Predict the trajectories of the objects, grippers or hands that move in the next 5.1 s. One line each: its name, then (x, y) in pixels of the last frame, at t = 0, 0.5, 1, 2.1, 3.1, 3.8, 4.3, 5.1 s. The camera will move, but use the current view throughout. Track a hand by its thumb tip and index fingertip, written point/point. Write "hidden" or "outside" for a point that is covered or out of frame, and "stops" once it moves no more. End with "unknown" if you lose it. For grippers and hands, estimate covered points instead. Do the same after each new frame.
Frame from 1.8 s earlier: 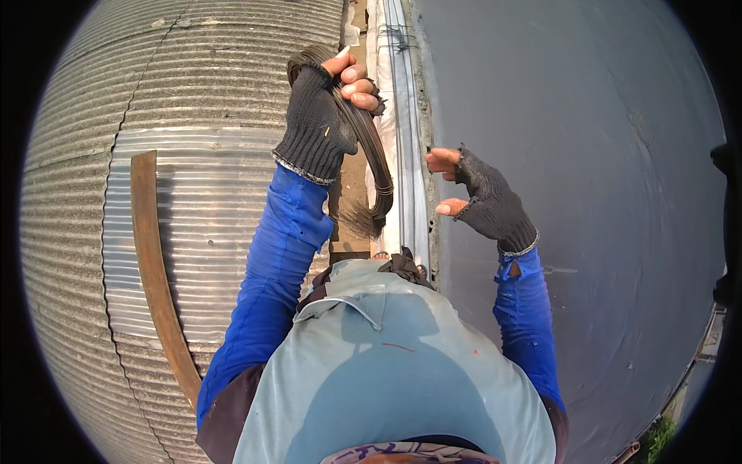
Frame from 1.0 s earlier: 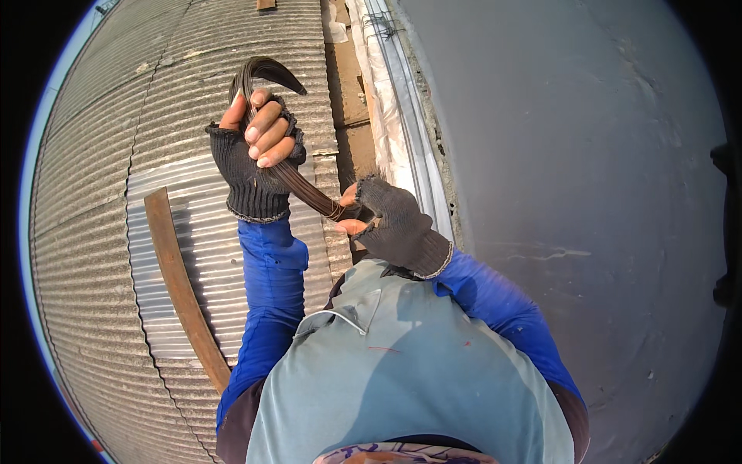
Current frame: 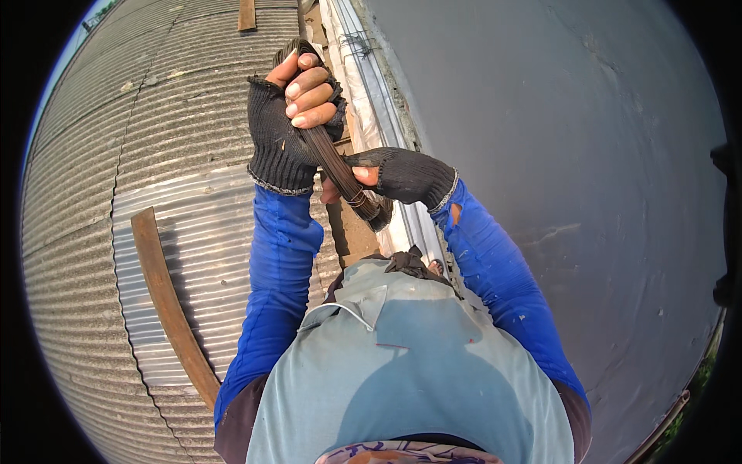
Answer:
curved bundle of dark tie wire: (318, 137) (323, 134) (317, 102) (345, 113) (335, 72) (350, 82) (319, 123) (285, 148)
left hand: (293, 57)/(297, 62) (298, 56)/(303, 61) (269, 53)/(276, 55) (317, 50)/(325, 53) (272, 51)/(279, 52) (285, 48)/(293, 56) (267, 87)/(270, 95) (288, 121)/(300, 117)
right hand: (351, 176)/(332, 189) (382, 169)/(391, 168) (384, 178)/(390, 176) (434, 156)/(434, 151) (392, 207)/(389, 199) (376, 213)/(370, 209) (427, 240)/(421, 232) (509, 237)/(510, 232)

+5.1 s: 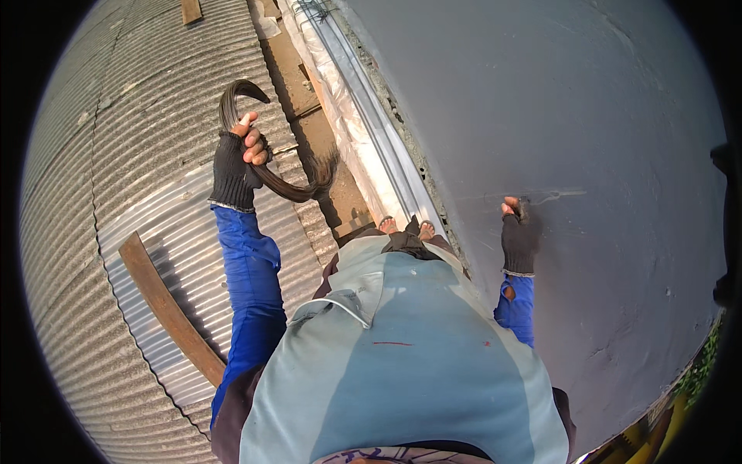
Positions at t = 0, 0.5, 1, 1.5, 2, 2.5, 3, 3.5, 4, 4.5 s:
curved bundle of dark tie wire: (243, 153) (233, 152) (271, 149) (318, 116) (329, 139) (289, 182) (276, 180) (274, 203) (260, 215) (261, 208)
long-handled metal pincers: hidden hidden hidden hidden hidden hidden hidden (416, 36) (443, 51) (445, 55)
left hand: (240, 123)/(252, 114) (243, 149)/(252, 142) (284, 144)/(279, 158) (334, 101)/(331, 114) (331, 112)/(330, 123) (282, 157)/(283, 165) (273, 159)/(275, 168) (268, 180)/(272, 189) (254, 191)/(257, 203) (257, 187)/(261, 196)
right hand: (504, 206)/(506, 199) (444, 174)/(442, 153) (614, 256)/(635, 226) (653, 257)/(666, 229) unknown

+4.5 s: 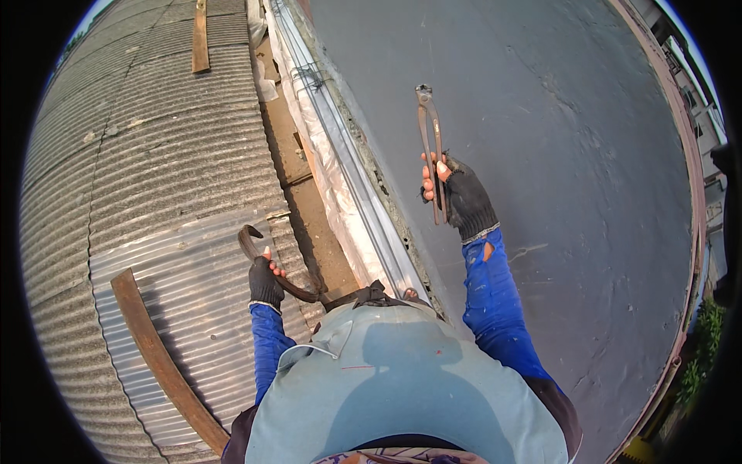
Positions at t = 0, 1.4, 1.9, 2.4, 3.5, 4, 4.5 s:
curved bundle of dark tie wire: (267, 269) (253, 270) (246, 294) (225, 226) (219, 150) (216, 99) (203, 57)
long-handled metal pincers: (432, 148) (460, 118) (460, 130) (423, 105) (349, 6) outside outside
left hand: (264, 249)/(266, 258) (265, 261)/(266, 272) (255, 287)/(257, 296) (234, 222)/(233, 230) (223, 148)/(225, 155) (220, 97)/(220, 103) (210, 54)/(209, 60)
right hand: (440, 162)/(425, 159) (449, 139)/(455, 141) (450, 143)/(459, 150) (417, 112)/(424, 117) (341, 7)/(347, 12) outside/(331, 3) outside

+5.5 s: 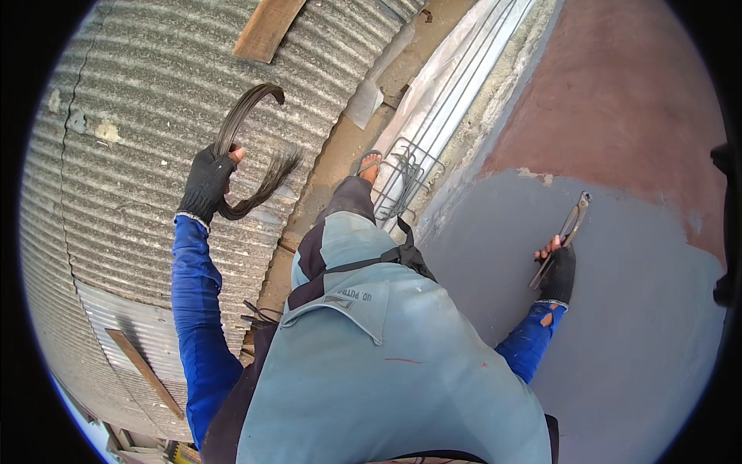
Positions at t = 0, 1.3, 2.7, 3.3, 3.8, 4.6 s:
curved bundle of dark tie wire: (223, 146) outside outside outside outside outside
long-handled metal pincers: (565, 235) (589, 96) (628, 50) (626, 52) (625, 59) (636, 13)
left hand: (241, 151)/(238, 156) outside outside outside outside outside
right hand: (558, 236)/(555, 244) (588, 98)/(584, 104) (625, 53)/(625, 59) (623, 55)/(624, 60) (623, 60)/(622, 66) (631, 9)/(631, 16)

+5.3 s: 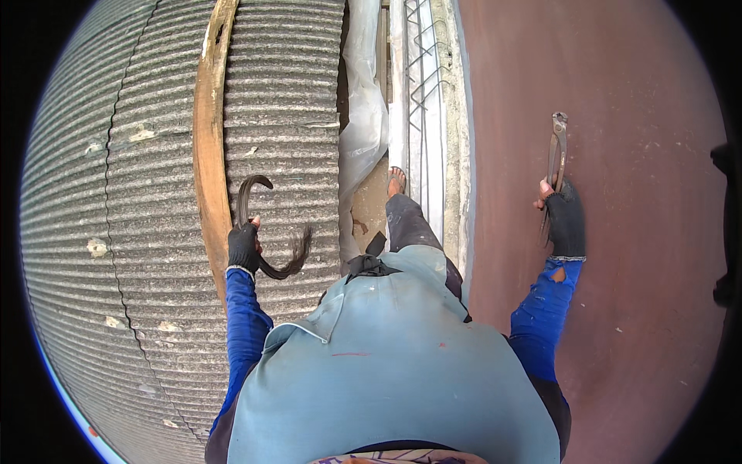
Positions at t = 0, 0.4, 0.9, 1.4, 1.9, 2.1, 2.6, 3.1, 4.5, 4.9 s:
curved bundle of dark tie wire: (242, 223) (232, 151) (252, 92) (280, 43) (273, 9) (279, 10) outside outside outside outside
long-handled metal pincers: (554, 172) (528, 111) (528, 112) (500, 18) outside outside outside outside outside outside
left hand: (256, 219)/(256, 227) (246, 147)/(246, 155) (266, 89)/(264, 98) (291, 41)/(288, 47) (284, 7)/(284, 12) (290, 7)/(289, 14) outside outside outside outside
right hand: (546, 182)/(545, 187) (520, 117)/(521, 126) (520, 117)/(522, 126) (495, 20)/(498, 28) outside outside outside outside outside outside

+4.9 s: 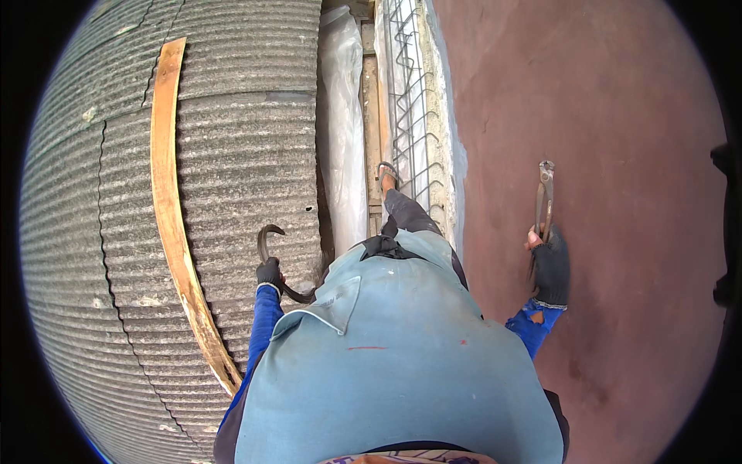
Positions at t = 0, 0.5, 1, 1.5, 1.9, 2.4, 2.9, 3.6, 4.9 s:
curved bundle of dark tie wire: (265, 260) (264, 258) (257, 237) (254, 173) (260, 123) (273, 94) (283, 67) (277, 24) outside
long-handled metal pincers: (543, 216) (546, 207) (534, 117) (509, 45) (507, 47) (509, 47) outside outside outside
left hand: (275, 257)/(275, 262) (273, 257)/(275, 262) (266, 234)/(268, 240) (264, 171)/(264, 177) (269, 122)/(267, 130) (280, 95)/(278, 101) (290, 64)/(288, 73) (286, 22)/(284, 28) outside
right hand: (532, 233)/(533, 236) (533, 225)/(533, 226) (526, 133)/(527, 138) (502, 54)/(505, 60) (502, 58)/(504, 61) (502, 54)/(506, 60) outside outside outside

